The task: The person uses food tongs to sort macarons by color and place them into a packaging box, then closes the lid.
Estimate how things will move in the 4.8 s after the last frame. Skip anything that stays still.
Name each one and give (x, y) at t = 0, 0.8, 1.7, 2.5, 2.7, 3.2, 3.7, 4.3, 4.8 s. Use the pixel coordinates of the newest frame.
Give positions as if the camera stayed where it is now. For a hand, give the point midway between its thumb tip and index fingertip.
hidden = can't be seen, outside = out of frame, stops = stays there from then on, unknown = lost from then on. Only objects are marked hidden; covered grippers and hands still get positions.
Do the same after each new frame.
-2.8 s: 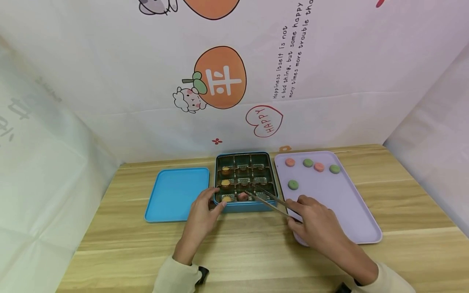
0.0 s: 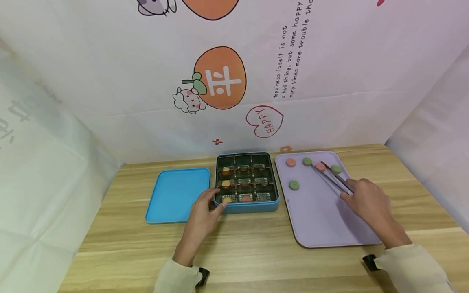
metal food tongs: (336, 180) (335, 178) (298, 174) (267, 186) (266, 186) (264, 187) (264, 186) (274, 177) (294, 168)
pink macaron: (320, 167) (319, 164) (280, 161) (249, 175) (248, 175) (247, 175) (244, 182) stops
right hand: (349, 190) (348, 187) (314, 185) (283, 193) (281, 192) (280, 192) (280, 192) (290, 185) (308, 177)

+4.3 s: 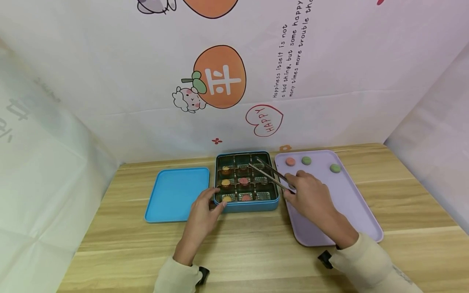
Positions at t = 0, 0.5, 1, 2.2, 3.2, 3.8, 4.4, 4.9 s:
metal food tongs: (274, 176) (294, 168) (302, 169) (302, 170) (303, 169) (296, 163) (276, 166) (262, 168)
pink macaron: (290, 161) (290, 161) (290, 161) (290, 161) (291, 159) (282, 152) (259, 155) (247, 158)
right hand: (290, 184) (308, 177) (315, 178) (316, 181) (318, 181) (311, 172) (290, 172) (278, 174)

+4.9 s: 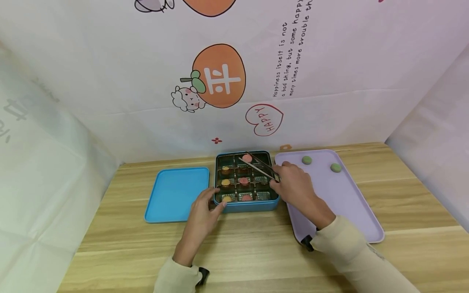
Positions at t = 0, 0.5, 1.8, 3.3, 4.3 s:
metal food tongs: (262, 168) (259, 169) (263, 169) (309, 194) (310, 196)
right hand: (278, 174) (273, 174) (278, 175) (325, 203) (327, 207)

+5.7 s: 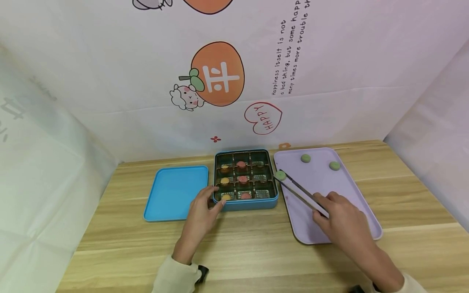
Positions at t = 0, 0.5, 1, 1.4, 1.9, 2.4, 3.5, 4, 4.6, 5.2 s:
metal food tongs: (302, 194) (292, 203) (291, 204) (291, 205) (293, 204) (299, 198) (343, 179) (350, 178) (349, 179) (340, 175)
green macaron: (280, 175) (267, 184) (265, 186) (265, 193) stops
green macaron: (335, 165) (335, 165) (335, 165) (335, 165) (335, 165) (335, 165) (335, 165) (335, 165) (334, 165) (323, 160)
right hand: (318, 205) (308, 213) (307, 214) (308, 215) (309, 213) (316, 208) (358, 189) (364, 188) (363, 188) (354, 187)

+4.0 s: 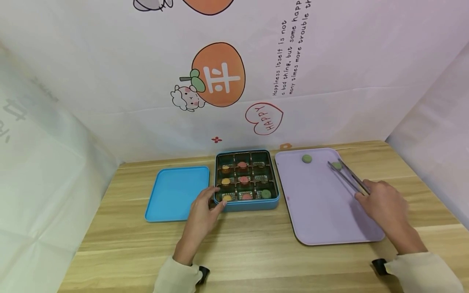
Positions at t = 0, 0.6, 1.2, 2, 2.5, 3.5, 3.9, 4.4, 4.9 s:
metal food tongs: (352, 178) (351, 179) (342, 176) (307, 181) (289, 187) (285, 185) (285, 185) (290, 181) (300, 176)
green macaron: (336, 166) (335, 165) (324, 160) (288, 165) (268, 171) (261, 178) stops
right hand: (366, 188) (365, 189) (356, 187) (324, 192) (304, 194) (301, 193) (301, 193) (306, 190) (316, 186)

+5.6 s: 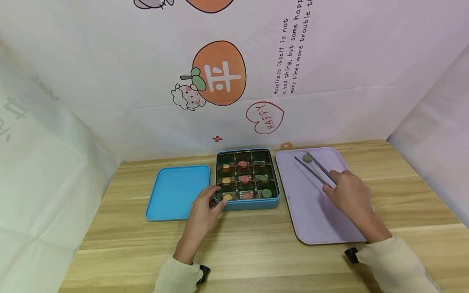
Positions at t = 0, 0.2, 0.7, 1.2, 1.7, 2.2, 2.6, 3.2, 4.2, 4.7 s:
metal food tongs: (317, 171) (320, 170) (322, 170) (321, 170) (321, 170) (318, 168) (309, 165) (286, 169) (279, 170) (279, 171)
green macaron: (307, 158) (307, 158) (307, 158) (308, 157) (307, 158) (302, 154) (291, 149) (269, 154) (261, 156) hidden
right hand: (332, 180) (334, 180) (335, 181) (334, 180) (334, 181) (331, 179) (322, 175) (302, 178) (293, 178) (294, 178)

